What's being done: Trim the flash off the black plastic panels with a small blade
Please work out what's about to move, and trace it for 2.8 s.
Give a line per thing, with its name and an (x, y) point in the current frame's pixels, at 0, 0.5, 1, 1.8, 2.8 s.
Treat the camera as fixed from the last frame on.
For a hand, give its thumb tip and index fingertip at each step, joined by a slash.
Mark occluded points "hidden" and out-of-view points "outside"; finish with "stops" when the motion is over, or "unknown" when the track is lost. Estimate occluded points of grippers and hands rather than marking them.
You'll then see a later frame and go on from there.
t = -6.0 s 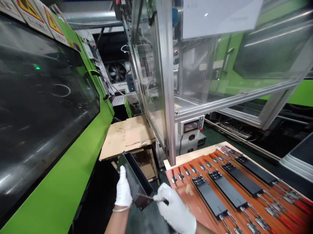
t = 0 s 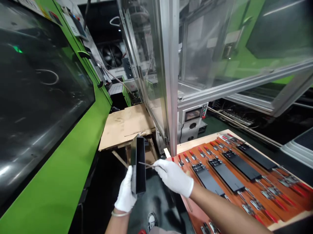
black plastic panel: hidden hidden (131, 164) (128, 164) (135, 170)
small metal blade: (148, 165) (143, 195) (146, 191) (146, 183) (147, 205)
right hand: (156, 168)/(151, 169) (152, 198)/(148, 207) (154, 195)/(149, 204) (150, 188)/(145, 197) (156, 205)/(158, 214)

